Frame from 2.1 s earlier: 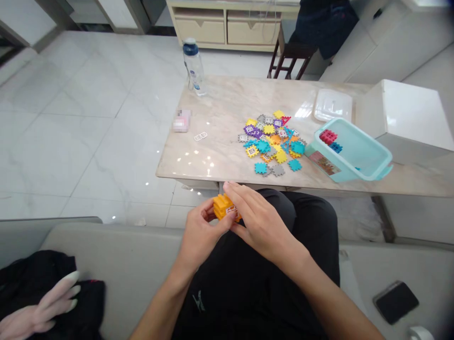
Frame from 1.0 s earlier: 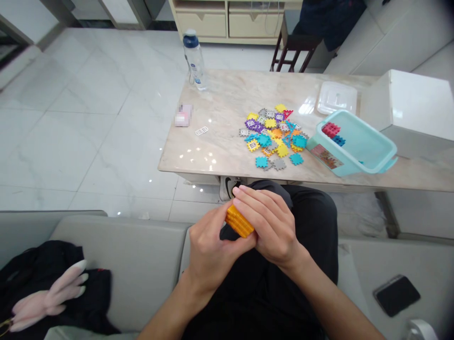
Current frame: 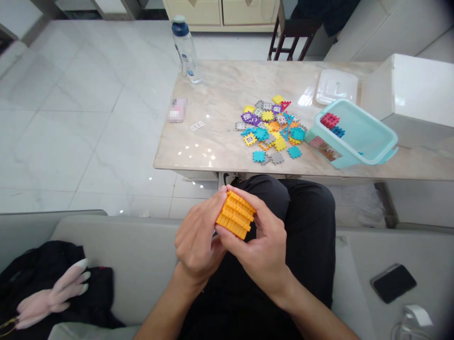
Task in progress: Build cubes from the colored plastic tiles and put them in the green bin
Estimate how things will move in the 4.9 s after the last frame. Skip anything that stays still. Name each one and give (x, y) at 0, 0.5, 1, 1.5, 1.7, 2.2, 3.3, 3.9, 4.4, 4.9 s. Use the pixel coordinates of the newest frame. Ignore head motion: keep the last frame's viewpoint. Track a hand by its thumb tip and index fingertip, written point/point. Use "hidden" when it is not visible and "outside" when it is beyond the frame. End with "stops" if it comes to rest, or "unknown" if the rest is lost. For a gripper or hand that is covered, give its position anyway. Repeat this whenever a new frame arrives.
orange tile stack with white window: (236, 214) (238, 221) (241, 215) (252, 212) (234, 205) (237, 222) (238, 221) (200, 200) (191, 204) (205, 215)
left hand: (232, 222)/(230, 198) (246, 230)/(232, 202) (250, 225)/(242, 201) (255, 221)/(248, 197) (243, 211)/(232, 195) (250, 229)/(247, 221) (249, 228)/(241, 222) (209, 207)/(198, 194) (200, 213)/(185, 191) (212, 222)/(197, 200)
right hand: (219, 226)/(231, 190) (251, 210)/(228, 199) (238, 213)/(225, 206) (244, 213)/(229, 203) (267, 202)/(244, 188) (243, 228)/(236, 204) (249, 220)/(233, 202) (214, 213)/(205, 177) (180, 218)/(185, 186) (190, 235)/(198, 194)

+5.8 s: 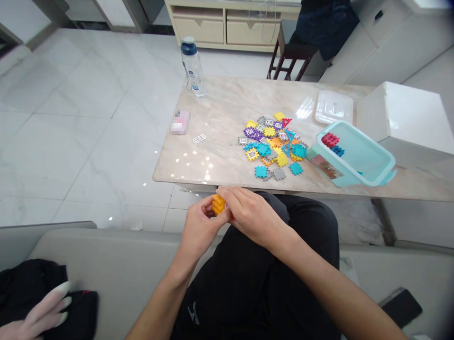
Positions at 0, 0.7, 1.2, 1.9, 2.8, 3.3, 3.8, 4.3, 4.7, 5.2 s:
orange tile stack with white window: (219, 203) (228, 168) (232, 170) (230, 169) stops
left hand: (235, 209)/(229, 207) (224, 166)/(221, 166) (208, 176)/(209, 176) (214, 176)/(212, 171) (224, 172)/(223, 166) (223, 184)/(220, 176) (264, 230)/(264, 204) (251, 218)/(252, 196) (253, 216)/(252, 194) (251, 218)/(249, 200)
right hand: (227, 207)/(214, 199) (229, 175)/(221, 163) (233, 174)/(227, 165) (234, 178)/(230, 162) (237, 178)/(237, 177) (263, 176)/(262, 175) (300, 171)/(295, 166) (291, 142)/(294, 136) (284, 145)/(291, 139) (282, 134)/(282, 137)

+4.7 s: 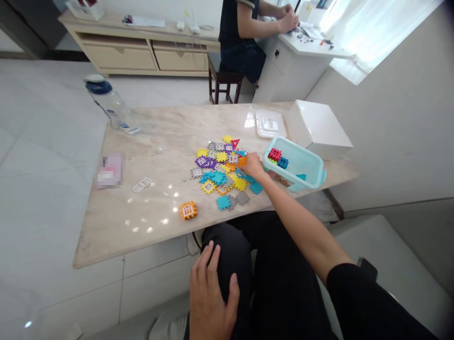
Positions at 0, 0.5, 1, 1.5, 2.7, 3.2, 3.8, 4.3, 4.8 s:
small plain orange tile stack: (242, 161) (237, 170) (232, 296) outside outside outside outside outside (179, 312)
left hand: (227, 274)/(219, 248) (224, 284)/(216, 260) (236, 317)/(227, 289) outside outside outside/(269, 336) outside outside (183, 310)/(184, 310)
right hand: (241, 168)/(244, 161) (233, 167)/(234, 168) (239, 317)/(225, 283) outside outside outside outside outside (185, 319)/(167, 305)

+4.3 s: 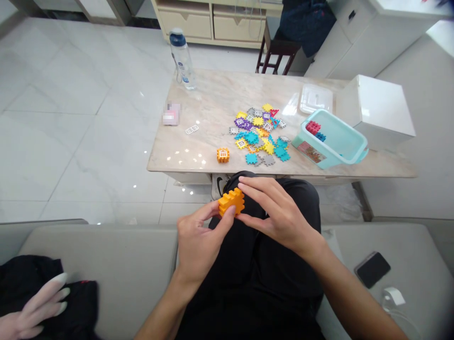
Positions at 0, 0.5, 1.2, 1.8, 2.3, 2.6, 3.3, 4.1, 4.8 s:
orange tile stack with white window: (223, 156) (223, 156) (223, 156) (223, 156) (222, 160) (221, 159) (230, 196) (279, 236) (272, 244)
small plain orange tile stack: (231, 202) (215, 187) (224, 154) (222, 154) (222, 155) (220, 155) (253, 200) (309, 243) (299, 251)
left hand: (231, 208)/(232, 209) (217, 188)/(217, 190) (232, 210)/(230, 192) (232, 209)/(229, 191) (231, 208)/(228, 190) (228, 206)/(225, 189) (251, 199)/(253, 188) (324, 256)/(303, 239) (311, 260)/(297, 241)
right hand: (241, 215)/(236, 186) (218, 191)/(210, 177) (225, 160)/(225, 151) (222, 163)/(217, 146) (223, 161)/(218, 154) (223, 159)/(218, 153) (234, 212)/(225, 185) (288, 258)/(284, 229) (283, 258)/(273, 244)

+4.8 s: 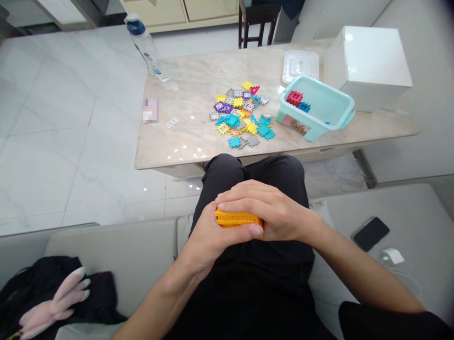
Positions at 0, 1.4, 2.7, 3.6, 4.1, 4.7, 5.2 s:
orange tile stack with white window: (228, 218) (190, 212) (220, 206) (235, 212) (271, 160) (292, 158) (243, 187)
small plain orange tile stack: (252, 221) (208, 198) (231, 192) (243, 205) (284, 169) (307, 167) (260, 192)
left hand: (264, 228)/(257, 213) (206, 209)/(197, 188) (215, 211)/(214, 182) (237, 219)/(238, 189) (289, 173)/(268, 152) (285, 175)/(298, 136) (237, 207)/(240, 169)
right hand: (237, 229)/(218, 216) (186, 235)/(198, 184) (211, 218)/(223, 184) (237, 208)/(226, 215) (292, 199)/(314, 143) (279, 169)/(286, 146) (231, 201)/(237, 186)

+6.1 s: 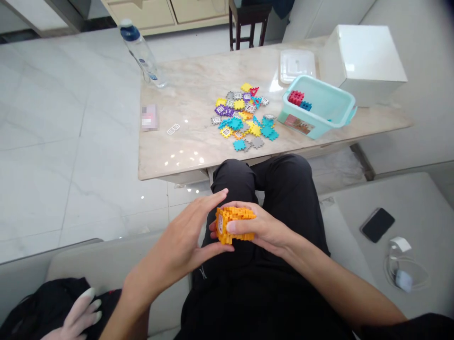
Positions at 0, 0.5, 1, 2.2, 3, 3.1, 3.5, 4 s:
orange tile stack with white window: (226, 225) (275, 221) (289, 220) (210, 231) (218, 230) (215, 236) (205, 243) (204, 261)
small plain orange tile stack: (246, 224) (291, 220) (304, 214) (225, 222) (235, 223) (233, 227) (226, 232) (230, 261)
left hand: (232, 247)/(231, 198) (285, 240)/(290, 204) (295, 232)/(304, 201) (225, 233)/(226, 213) (236, 240)/(236, 214) (233, 241)/(235, 220) (229, 252)/(226, 228) (244, 288)/(225, 234)
right hand: (225, 233)/(219, 214) (282, 222)/(262, 212) (299, 229)/(274, 205) (214, 191)/(204, 211) (205, 248)/(211, 230) (203, 255)/(209, 235) (201, 262)/(197, 235) (238, 265)/(206, 245)

